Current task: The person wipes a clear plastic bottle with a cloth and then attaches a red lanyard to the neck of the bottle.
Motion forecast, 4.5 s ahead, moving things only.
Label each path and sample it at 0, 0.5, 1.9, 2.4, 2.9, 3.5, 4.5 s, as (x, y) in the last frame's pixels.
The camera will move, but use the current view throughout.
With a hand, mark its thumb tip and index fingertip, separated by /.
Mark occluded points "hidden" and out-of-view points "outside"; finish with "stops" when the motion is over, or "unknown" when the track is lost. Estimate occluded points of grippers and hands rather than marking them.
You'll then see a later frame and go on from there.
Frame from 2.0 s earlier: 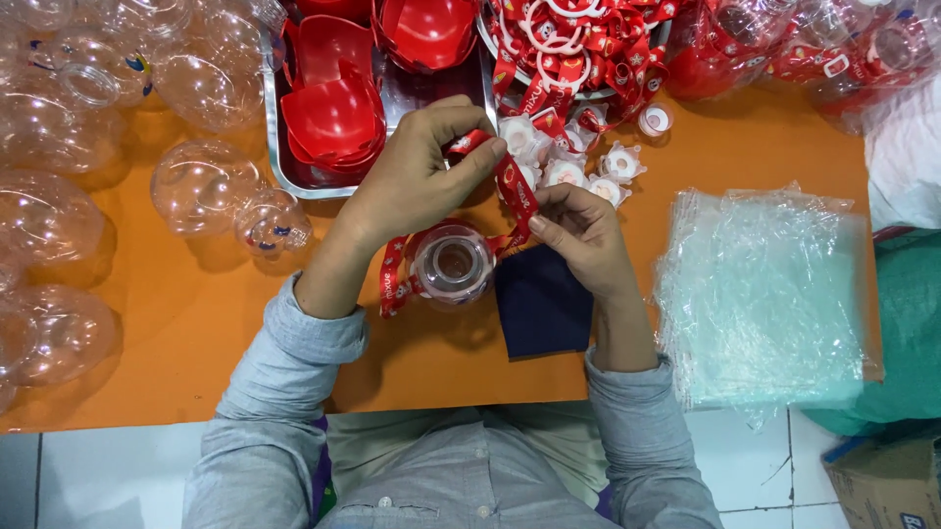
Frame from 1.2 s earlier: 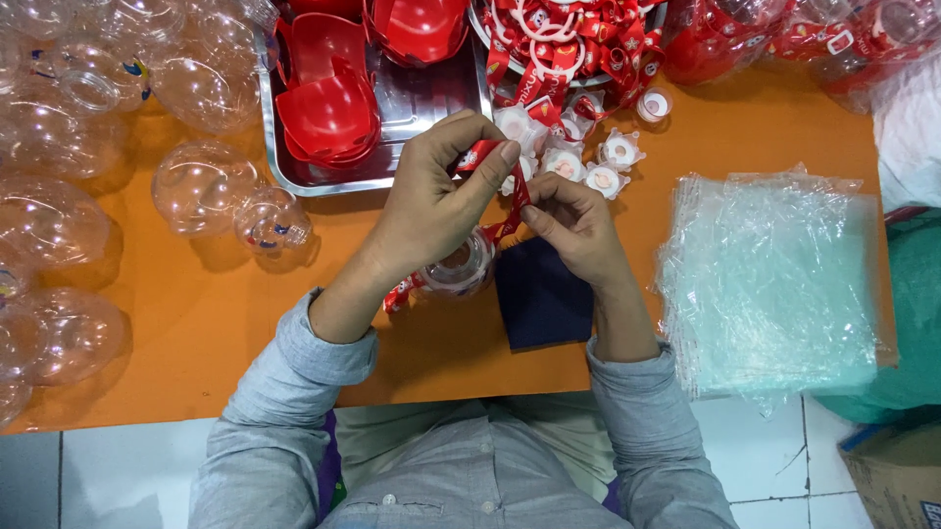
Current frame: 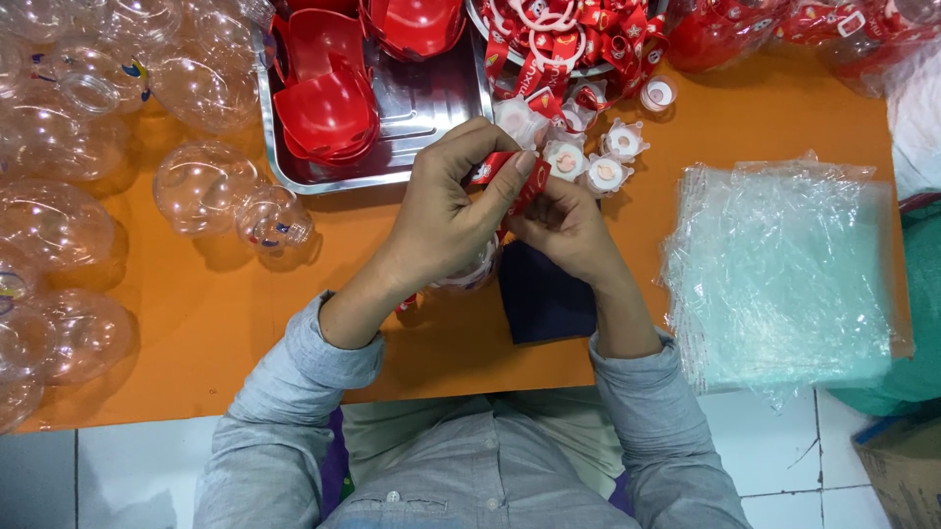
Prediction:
clear plastic bottle with red base: (470, 264) (465, 258) (477, 255) (464, 276) (447, 302) (396, 351) (406, 360)
red printed lanyard: (512, 176) (513, 188) (518, 206) (486, 206) (441, 230) (391, 260) (392, 269)
left hand: (527, 149)/(530, 173) (518, 141)/(516, 171) (486, 210)/(500, 215) (443, 218)/(439, 208) (420, 274)/(413, 270) (397, 322)/(395, 311) (414, 323)/(424, 324)
right hand: (498, 220)/(498, 194) (489, 263)/(484, 232) (499, 225)/(520, 224) (468, 238)/(474, 234) (452, 278)/(455, 273) (431, 317)/(430, 307) (453, 297)/(455, 290)

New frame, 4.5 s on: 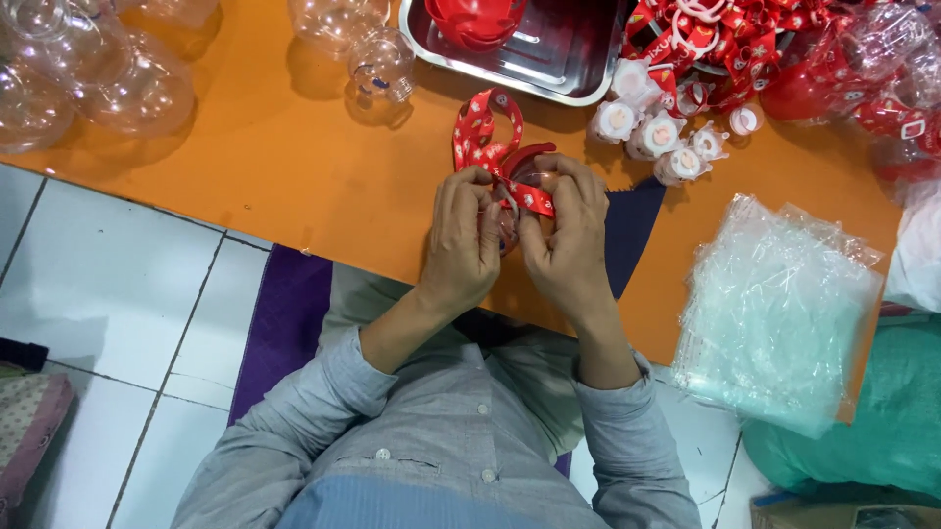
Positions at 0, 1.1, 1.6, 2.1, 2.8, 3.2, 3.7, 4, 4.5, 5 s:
clear plastic bottle with red base: (515, 206) (548, 213) (563, 213) (577, 210) (589, 219) (602, 215) (606, 217) (607, 217) (604, 227) (608, 238)
red printed lanyard: (488, 150) (512, 161) (536, 157) (550, 160) (571, 166) (527, 163) (540, 166) (543, 171) (525, 180) (536, 175)
left hand: (493, 204)/(494, 213) (526, 176)/(516, 205) (546, 170)/(527, 172) (563, 176)/(566, 168) (575, 182)/(591, 141) (508, 185)/(486, 138) (519, 221)/(536, 202) (509, 214)/(520, 201) (472, 148)/(471, 115) (499, 82)/outside
right hand: (526, 202)/(532, 196) (569, 196)/(571, 211) (600, 188)/(593, 223) (626, 195)/(615, 221) (547, 242)/(625, 183) (573, 241)/(643, 196) (560, 247)/(650, 194) (559, 245)/(649, 192) (553, 249)/(646, 215) (556, 256)/(654, 229)

